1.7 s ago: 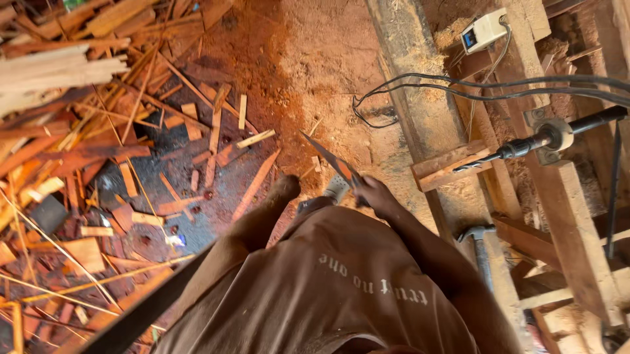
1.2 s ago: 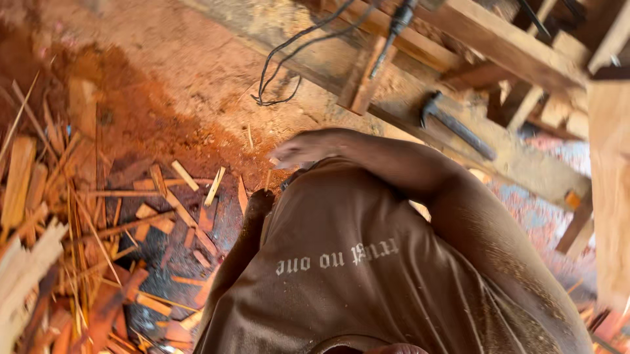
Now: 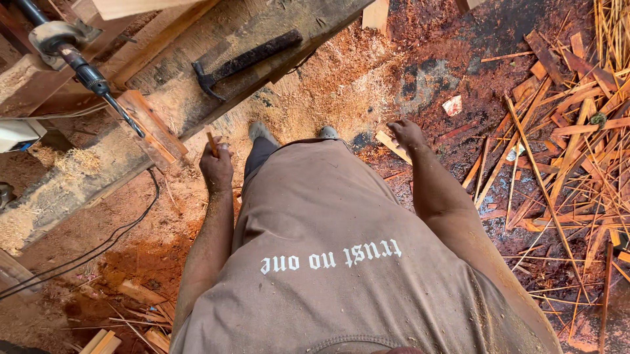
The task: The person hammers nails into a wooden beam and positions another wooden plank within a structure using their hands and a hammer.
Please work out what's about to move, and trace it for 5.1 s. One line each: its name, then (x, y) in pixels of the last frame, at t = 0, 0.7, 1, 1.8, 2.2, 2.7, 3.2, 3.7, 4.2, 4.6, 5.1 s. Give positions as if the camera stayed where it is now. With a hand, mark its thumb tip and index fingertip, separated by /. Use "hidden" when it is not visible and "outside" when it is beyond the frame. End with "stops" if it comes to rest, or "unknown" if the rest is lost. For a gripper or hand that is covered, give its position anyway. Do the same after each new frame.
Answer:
long pale wooden plank: (138, 7) (138, 7) (138, 7) (338, 46) (320, 24) (324, 110) (307, 123) (300, 125) (300, 120) (295, 110) (292, 92)
thin orange wood strip: (213, 145) (165, 120) (239, 148) hidden hidden hidden hidden hidden hidden hidden hidden
left hand: (223, 146)/(220, 139) (184, 111)/(176, 99) (225, 148)/(228, 115) (154, 107)/(97, 71) (138, 58)/(135, 55) (170, 205)/(174, 196) (169, 208)/(168, 205) (188, 197)/(196, 194) (181, 200)/(191, 195) (187, 192)/(192, 189) (185, 191)/(189, 187)
right hand: (388, 123)/(390, 125) (405, 81)/(409, 74) (383, 79)/(379, 62) (354, 59)/(361, 2) outside (278, 107)/(296, 94) (234, 147)/(242, 126) (248, 148)/(258, 125) (237, 151)/(251, 127) (241, 143)/(253, 121) (244, 139)/(254, 115)

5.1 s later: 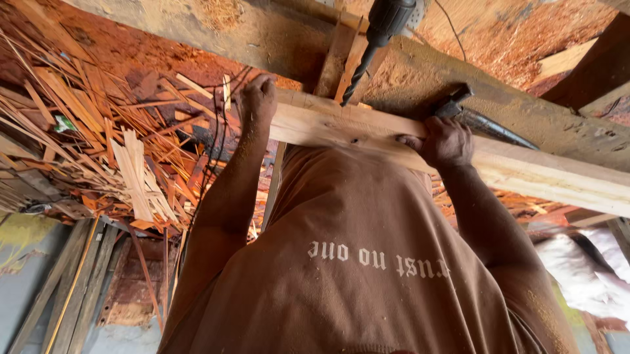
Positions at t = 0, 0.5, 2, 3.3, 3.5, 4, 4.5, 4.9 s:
long pale wooden plank: (472, 157) (473, 168) (450, 113) stops
black claw hammer: (487, 125) (487, 125) (528, 107) outside outside outside hidden hidden
left hand: (268, 80)/(273, 77) (270, 77)/(274, 73) (33, 150)/(37, 152) outside outside outside unknown
right hand: (398, 141)/(428, 130) (398, 144)/(426, 135) (479, 89)/(492, 66) (359, 93)/(363, 84) (360, 83)/(377, 93) (309, 80)/(335, 92) outside outside

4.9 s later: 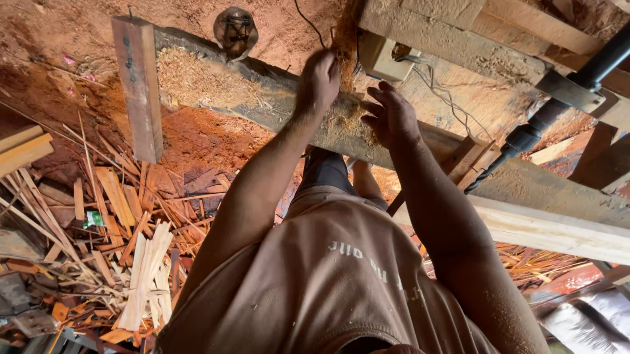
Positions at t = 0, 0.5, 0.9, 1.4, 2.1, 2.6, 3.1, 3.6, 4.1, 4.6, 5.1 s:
thin black electrical wire: (313, 27) outside outside outside outside outside outside outside outside outside (330, 8)
left hand: (331, 64)/(333, 45) outside outside outside (359, 15)/(356, 16) (367, 5)/(367, 7) outside outside outside outside/(346, 12) (353, 127)/(359, 109)
right hand: (382, 90)/(380, 81) (431, 75)/(386, 74) (443, 75)/(395, 78) (434, 78)/(388, 81) (417, 43)/(379, 42) (435, 95)/(396, 95) (437, 89)/(393, 89) (435, 87)/(394, 88) (433, 87)/(394, 93) (402, 149)/(376, 147) outside

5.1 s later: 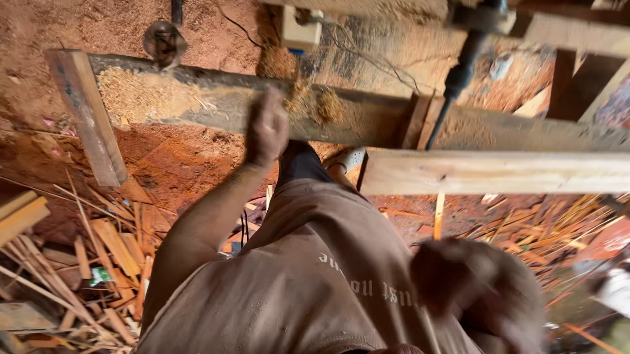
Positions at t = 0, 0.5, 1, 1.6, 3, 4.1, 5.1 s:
long pale wooden plank: (502, 172) (562, 168) (596, 178) (617, 179) (536, 158) outside outside
left hand: (276, 107)/(268, 84) (371, 123)/(356, 115) (369, 114)/(360, 117) (343, 133)/(334, 140) (344, 143)/(348, 146) (355, 141)/(346, 141) (355, 144)/(344, 149)
right hand: (488, 312)/(444, 303) outside (469, 154)/(497, 130) (442, 158)/(453, 151) (440, 174)/(454, 158) (440, 170)/(453, 158) (451, 171)/(461, 161)

